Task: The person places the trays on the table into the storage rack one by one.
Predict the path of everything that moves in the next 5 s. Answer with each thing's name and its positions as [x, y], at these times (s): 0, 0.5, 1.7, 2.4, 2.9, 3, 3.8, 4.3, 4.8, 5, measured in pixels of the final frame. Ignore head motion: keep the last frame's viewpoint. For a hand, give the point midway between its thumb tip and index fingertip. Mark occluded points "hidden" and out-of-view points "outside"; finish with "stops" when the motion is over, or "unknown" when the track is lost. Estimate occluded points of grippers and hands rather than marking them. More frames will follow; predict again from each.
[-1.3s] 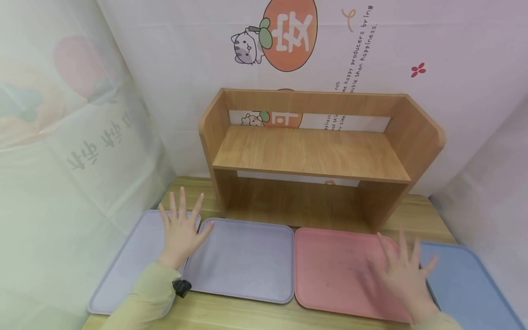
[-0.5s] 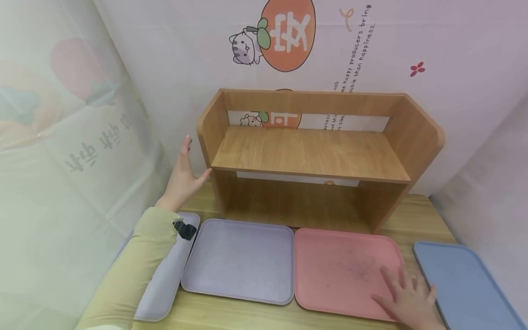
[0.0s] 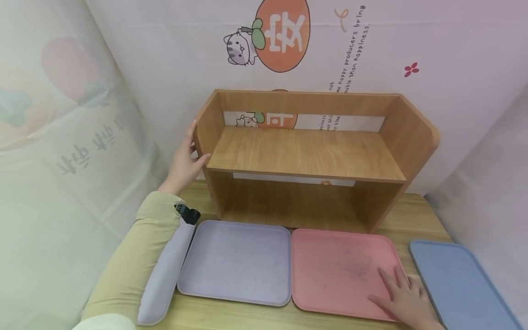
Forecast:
pink tray: [347, 272] [347, 272] [351, 274] [352, 274] [356, 273] [359, 273] [343, 249] [302, 231] [295, 197] [299, 187]
right hand: [381, 281] [383, 289] [406, 294] [409, 290] [423, 288] [426, 287] [419, 265] [387, 238] [376, 212] [374, 207]

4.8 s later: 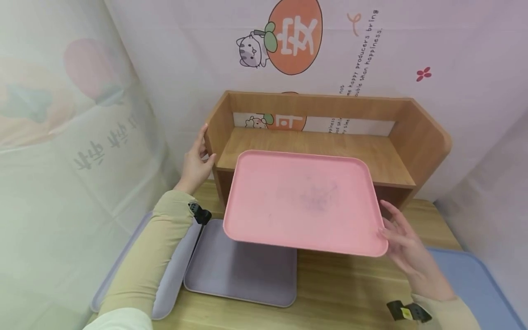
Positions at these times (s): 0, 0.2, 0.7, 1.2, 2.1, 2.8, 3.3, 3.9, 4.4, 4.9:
pink tray: [304, 198] [308, 189] [309, 173] [306, 168] [291, 168] [290, 168] [294, 171] [278, 172] [269, 169] [262, 163]
right hand: [385, 216] [383, 211] [370, 199] [357, 196] [337, 201] [358, 173] [359, 184] [342, 197] [322, 197] [311, 192]

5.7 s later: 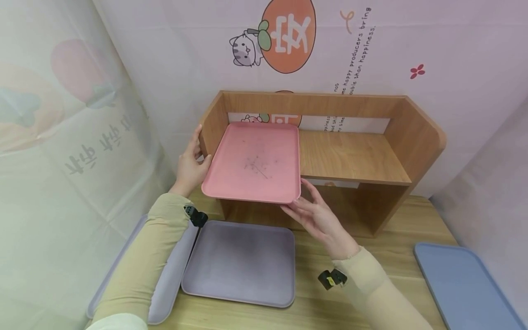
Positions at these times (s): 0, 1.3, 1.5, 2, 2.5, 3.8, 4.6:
blue tray: [468, 291] [468, 291] [468, 291] [468, 291] [468, 291] [461, 288] [433, 280]
right hand: [303, 189] [365, 242] [391, 256] [431, 274] [451, 286] [425, 289] [396, 282]

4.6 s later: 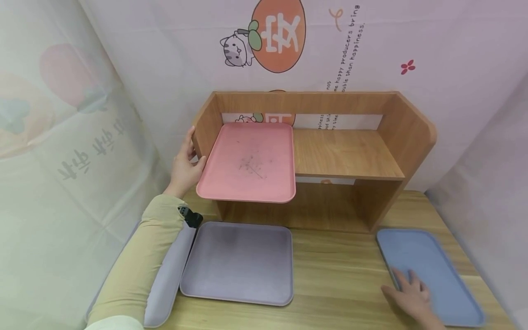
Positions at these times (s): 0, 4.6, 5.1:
blue tray: [427, 274] hidden [414, 154]

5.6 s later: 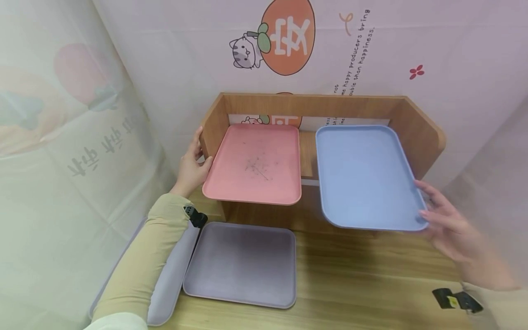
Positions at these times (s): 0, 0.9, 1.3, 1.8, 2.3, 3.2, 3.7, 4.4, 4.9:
blue tray: [368, 176] [355, 185] [354, 183] [353, 176] [352, 168] [350, 159] stops
right hand: [424, 198] [402, 206] [402, 202] [401, 194] [399, 189] [395, 181] [397, 184] [392, 182] [394, 188]

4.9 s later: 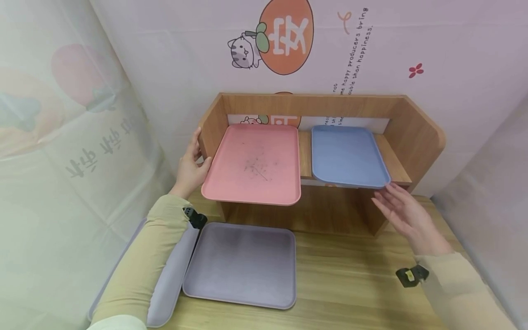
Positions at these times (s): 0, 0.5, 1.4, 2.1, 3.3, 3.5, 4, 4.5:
purple tray: [242, 264] [242, 264] [242, 264] [242, 264] [251, 265] [255, 267] [267, 269] [273, 269]
right hand: [394, 186] [378, 210] [322, 255] [300, 261] [308, 265] [312, 266] [323, 263] [326, 262]

